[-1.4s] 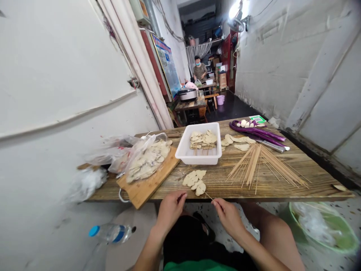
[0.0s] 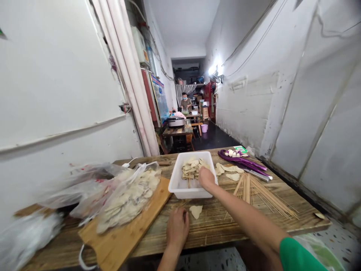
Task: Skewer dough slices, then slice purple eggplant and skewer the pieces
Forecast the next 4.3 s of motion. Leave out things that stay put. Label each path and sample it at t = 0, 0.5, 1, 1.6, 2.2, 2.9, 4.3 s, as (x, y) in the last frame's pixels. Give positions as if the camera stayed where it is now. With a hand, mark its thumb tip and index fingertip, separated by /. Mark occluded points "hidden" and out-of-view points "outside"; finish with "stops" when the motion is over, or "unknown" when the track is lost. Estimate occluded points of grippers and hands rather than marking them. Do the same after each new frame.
skewer loaded with dough slices: (197, 166) (201, 169) (204, 169) (204, 169) hidden hidden hidden
thin bamboo skewer: hidden hidden hidden (249, 234) (227, 248) (218, 254) (210, 249)
fan-shaped dough slice: (196, 212) (196, 212) (196, 212) (197, 211) (203, 214) (195, 220) (196, 222)
left hand: (185, 213)/(187, 213) (186, 213)/(186, 212) (187, 213)/(187, 213) (194, 211)/(192, 208) (201, 215)/(202, 213) (194, 217)/(195, 215) (195, 220)/(196, 218)
right hand: (202, 173)/(201, 173) (204, 176)/(208, 178) (251, 198)/(253, 199) (252, 232)/(250, 237) outside/(238, 270) outside/(225, 268) outside/(216, 264)

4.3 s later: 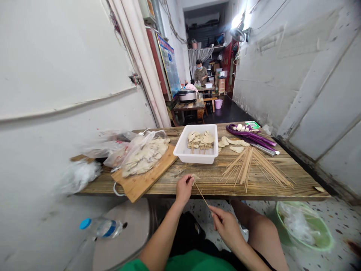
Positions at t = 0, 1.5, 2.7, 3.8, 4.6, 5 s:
thin bamboo skewer: (202, 197) (202, 197) (204, 191) (206, 190) stops
fan-shaped dough slice: (194, 179) (194, 178) (196, 174) (197, 174) (200, 173) (200, 172)
left hand: (194, 178)/(195, 177) (193, 174)/(193, 174) (196, 171)/(195, 172) stops
right hand: (213, 213)/(206, 207) (209, 210)/(204, 204) (212, 207)/(209, 207) (214, 204)/(211, 204) (214, 203)/(212, 203) (214, 201)/(211, 202)

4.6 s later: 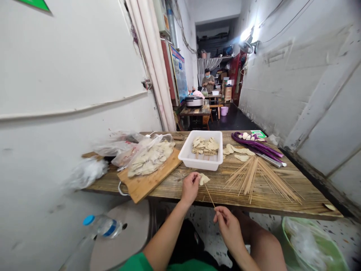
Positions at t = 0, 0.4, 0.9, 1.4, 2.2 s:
right hand: (217, 211)/(214, 212) (217, 209)/(214, 210) (218, 208)/(215, 207) (217, 209)/(214, 209) (211, 219)/(208, 216)

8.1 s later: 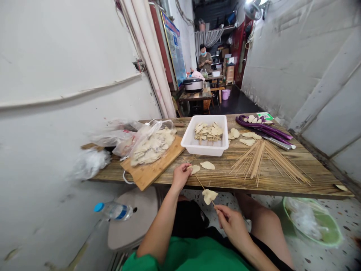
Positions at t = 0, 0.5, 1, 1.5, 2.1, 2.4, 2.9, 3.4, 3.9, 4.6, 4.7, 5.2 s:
thin bamboo skewer: (204, 189) (204, 188) (202, 186) (204, 186) (205, 185) (207, 184) (207, 183) (208, 183) (212, 180) (217, 183) (217, 182) (226, 176)
fan-shaped dough slice: (209, 196) (208, 195) (206, 192) (209, 194) (211, 193) (211, 192) (212, 191) (212, 191) (215, 186) (219, 186) (220, 185) (229, 182)
rounded dough slice: (195, 169) (195, 169) (195, 168) (196, 167) (198, 166) (199, 166) (200, 166) (202, 167) (208, 168) (215, 171) (218, 174) (224, 172)
left hand: (193, 168)/(192, 166) (193, 168)/(192, 167) (194, 168)/(191, 167) (195, 166)/(192, 163) (195, 164)/(194, 163) (198, 164)/(196, 163) (199, 165)/(196, 164) (201, 165)/(198, 165) (204, 164)/(203, 163) (214, 168)/(214, 169) (215, 169)/(216, 170) (206, 168)/(206, 165)
right hand: (217, 210)/(212, 208) (217, 208)/(211, 207) (213, 205)/(208, 204) (217, 209)/(211, 206) (217, 209)/(212, 207) (218, 208)/(213, 205) (219, 206)/(213, 203) (219, 206)/(213, 202) (222, 201)/(215, 198) (226, 202)/(219, 198) (226, 201)/(219, 196) (235, 197)/(230, 194)

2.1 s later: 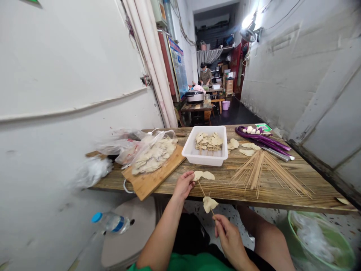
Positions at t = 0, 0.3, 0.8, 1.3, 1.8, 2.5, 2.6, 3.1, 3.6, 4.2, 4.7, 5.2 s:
thin bamboo skewer: (205, 196) (206, 195) (207, 194) (207, 194) (211, 190) (216, 194) (217, 192) (225, 187) (226, 189) (219, 196) stops
fan-shaped dough slice: (210, 204) (210, 203) (211, 202) (212, 202) (214, 196) (218, 197) (219, 196) (229, 193) (230, 196) (224, 204) stops
rounded dough slice: (197, 175) (199, 176) (199, 176) (202, 176) (207, 178) (214, 181) (217, 184) (223, 182) (224, 186) (218, 193) stops
left hand: (195, 174)/(193, 172) (198, 174)/(196, 173) (198, 174)/(196, 174) (200, 175)/(198, 175) (204, 173)/(203, 173) (213, 178)/(214, 179) (214, 179)/(216, 180) (206, 178)/(206, 175) (206, 177)/(206, 171) (205, 172)/(207, 172) stops
right hand: (217, 221)/(212, 220) (218, 220)/(212, 217) (218, 218)/(213, 215) (219, 218)/(213, 214) (221, 213)/(215, 209) (225, 214)/(219, 210) (226, 213)/(219, 208) (235, 209)/(230, 205) (237, 215)/(232, 211) (232, 221)/(227, 217) (230, 218)/(224, 216) (231, 217)/(224, 215)

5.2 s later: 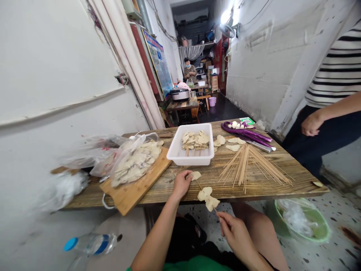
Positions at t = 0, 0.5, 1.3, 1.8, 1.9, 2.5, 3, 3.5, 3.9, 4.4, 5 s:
thin bamboo skewer: (207, 196) (207, 196) (206, 192) (206, 191) (207, 190) (207, 190) stops
fan-shaped dough slice: (212, 203) (212, 203) (211, 200) (212, 199) (212, 198) (212, 199) (213, 200) (214, 199) (216, 198) (216, 197) (213, 198)
rounded dough slice: (205, 193) (205, 193) (204, 190) (205, 189) (205, 189) (205, 189) (206, 190) (207, 189) (209, 188) (209, 187) (207, 186)
oval dough slice: (195, 175) (195, 176) (194, 174) (196, 172) (197, 172) (196, 171) (197, 172) (200, 173) (201, 173) (206, 175) (206, 182)
left hand: (192, 176)/(194, 174) (193, 176)/(194, 173) (194, 173)/(194, 172) (196, 172)/(194, 171) (197, 172)/(195, 171) (198, 170)/(196, 170) (197, 170)/(194, 171) (199, 171)/(198, 172) (201, 172)/(201, 172) (204, 174)/(203, 173) (204, 175)/(206, 175)
right hand: (220, 218)/(214, 216) (220, 217)/(213, 215) (219, 214)/(213, 212) (221, 215)/(215, 211) (220, 214)/(215, 210) (222, 218)/(215, 210) (222, 218)/(216, 214) (222, 215)/(217, 210) (226, 214)/(220, 208) (225, 214)/(219, 209) (221, 216)/(215, 209)

